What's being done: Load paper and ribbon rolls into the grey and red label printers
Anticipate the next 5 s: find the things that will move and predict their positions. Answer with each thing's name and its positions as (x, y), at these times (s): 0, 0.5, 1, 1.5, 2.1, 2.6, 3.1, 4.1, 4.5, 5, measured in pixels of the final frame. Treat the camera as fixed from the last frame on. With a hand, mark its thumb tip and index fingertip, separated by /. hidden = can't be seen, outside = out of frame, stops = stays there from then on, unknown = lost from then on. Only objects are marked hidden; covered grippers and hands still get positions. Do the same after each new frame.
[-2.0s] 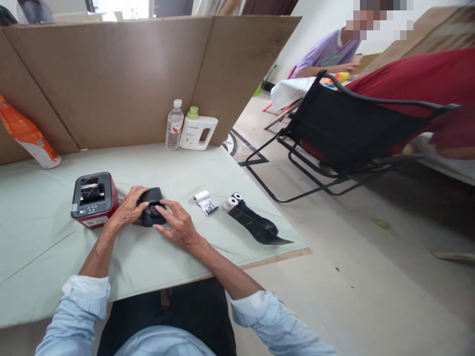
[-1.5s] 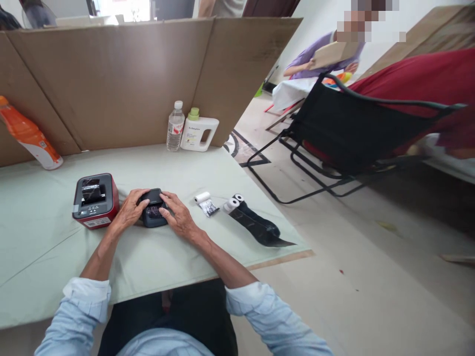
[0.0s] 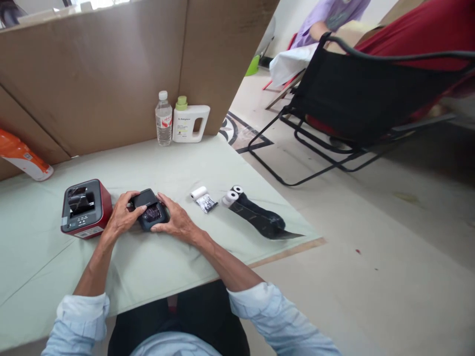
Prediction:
grey label printer: (149, 210) (148, 212) (154, 220) (157, 227) (159, 230) (161, 232) (161, 232) (161, 232) (161, 231) (158, 229)
small black ribbon roll: (151, 214) (153, 216) (162, 223) (169, 232) (174, 234) (178, 235) (177, 234) hidden hidden hidden
left hand: (143, 205)/(141, 195) (143, 208)/(139, 197) (143, 216)/(140, 206) (150, 237)/(143, 216) (150, 246)/(145, 218) (159, 254)/(149, 213) (163, 256)/(152, 213) (164, 253)/(157, 211) (164, 253)/(158, 210) (154, 244)/(151, 212)
right hand: (149, 230)/(155, 192) (148, 234)/(153, 193) (163, 243)/(158, 199) (159, 248)/(167, 205) (158, 252)/(161, 211) (163, 253)/(161, 215) (163, 255)/(160, 213) (164, 251)/(164, 213) (164, 250)/(164, 212) (161, 246)/(158, 211)

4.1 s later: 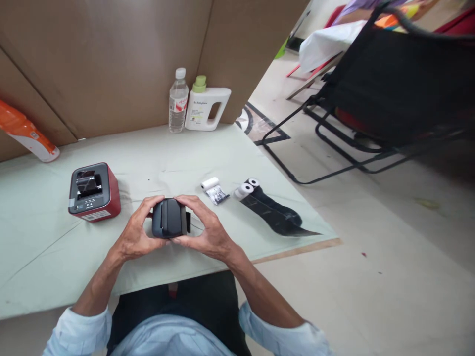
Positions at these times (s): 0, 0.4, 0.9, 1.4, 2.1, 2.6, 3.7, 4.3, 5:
left hand: (171, 239)/(166, 198) (171, 240)/(167, 197) (162, 230)/(160, 198) (156, 226)/(157, 202) (155, 226)/(157, 204) (156, 226)/(157, 203) (156, 226)/(157, 204) (156, 226)/(156, 204) (166, 246)/(152, 200)
right hand: (171, 238)/(174, 199) (172, 237)/(174, 199) (169, 232)/(167, 198) (166, 232)/(165, 198) stops

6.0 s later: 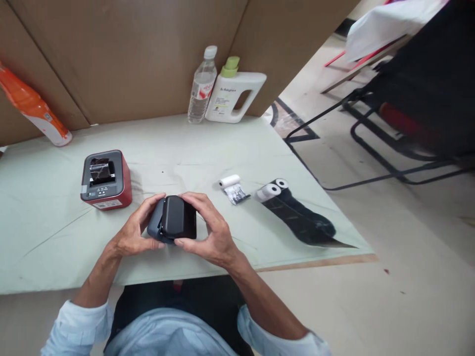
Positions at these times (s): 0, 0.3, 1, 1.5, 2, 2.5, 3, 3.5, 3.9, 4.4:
grey label printer: (172, 220) (172, 219) (175, 219) (176, 219) (175, 220) (176, 220) (175, 225) (175, 233) (175, 230) (176, 227)
left hand: (169, 251)/(166, 196) (168, 251)/(165, 196) (172, 250)/(166, 196) (171, 249)/(166, 195) (170, 247)/(166, 194) (169, 245)/(167, 194) (168, 253)/(170, 198) (166, 262)/(170, 204) (167, 259)/(171, 202) (163, 252)/(169, 199)
right hand: (174, 237)/(178, 198) (173, 237)/(178, 197) (176, 237)/(182, 198) (178, 237)/(184, 197) (178, 238)/(184, 198) (178, 238)/(185, 198) (178, 247)/(185, 202) (177, 253)/(185, 211) (177, 249)/(185, 207) (178, 244)/(187, 205)

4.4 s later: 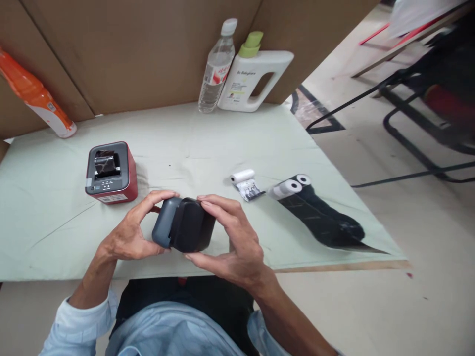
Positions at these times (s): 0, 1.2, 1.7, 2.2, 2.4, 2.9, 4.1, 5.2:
grey label printer: (183, 224) (184, 224) (183, 219) (176, 214) (178, 215) (178, 215) (180, 224) (181, 229)
left hand: (169, 249)/(177, 194) (166, 242)/(176, 194) (170, 242)/(175, 192) (167, 239)/(168, 187) (165, 238)/(170, 188) (161, 231)/(171, 188) (161, 233)/(169, 194) (170, 246)/(167, 197)
right hand: (185, 242)/(198, 202) (186, 242)/(198, 204) (185, 238)/(195, 199) (179, 232)/(187, 194) (180, 234)/(187, 195) (180, 234)/(187, 196) (184, 241)/(191, 205) (185, 247)/(196, 210)

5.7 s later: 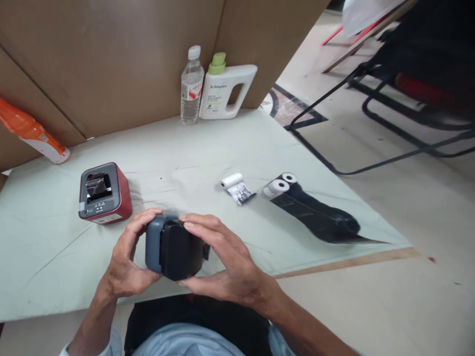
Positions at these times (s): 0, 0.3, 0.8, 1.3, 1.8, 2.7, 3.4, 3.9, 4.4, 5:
left hand: (168, 268)/(155, 217) (169, 267)/(155, 215) (163, 263)/(156, 215) (163, 263)/(159, 215) (164, 266)/(161, 218) (166, 262)/(169, 226) (175, 269)/(167, 229) (170, 267)/(167, 229) (170, 266)/(168, 230) (171, 269)/(164, 220)
right hand: (178, 267)/(180, 228) (179, 267)/(182, 227) (181, 264)/(183, 226) (180, 266)/(182, 226) (183, 267)/(182, 225) (181, 259)/(175, 218) stops

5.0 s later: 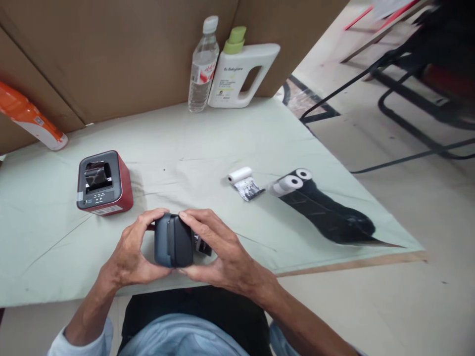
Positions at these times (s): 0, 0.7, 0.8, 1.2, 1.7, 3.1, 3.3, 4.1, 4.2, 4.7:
grey label printer: (174, 240) (172, 238) (172, 238) (172, 238) (173, 238) (182, 244) (184, 244) (183, 241) (182, 241) (170, 240)
left hand: (172, 264)/(167, 214) (172, 265)/(165, 212) (173, 265)/(166, 212) (171, 264)/(164, 213) (173, 263)/(166, 214) (163, 257)/(179, 220) (165, 258)/(182, 220) (166, 257)/(182, 219) (165, 257)/(181, 219) (160, 256)/(169, 216)
right hand: (182, 257)/(178, 216) (178, 257)/(175, 214) (177, 257)/(176, 213) (178, 257)/(176, 213) (181, 256)/(177, 216) (197, 257)/(182, 220) (198, 257)/(185, 220) (195, 256)/(181, 220) (193, 255)/(180, 219) (179, 253)/(172, 214)

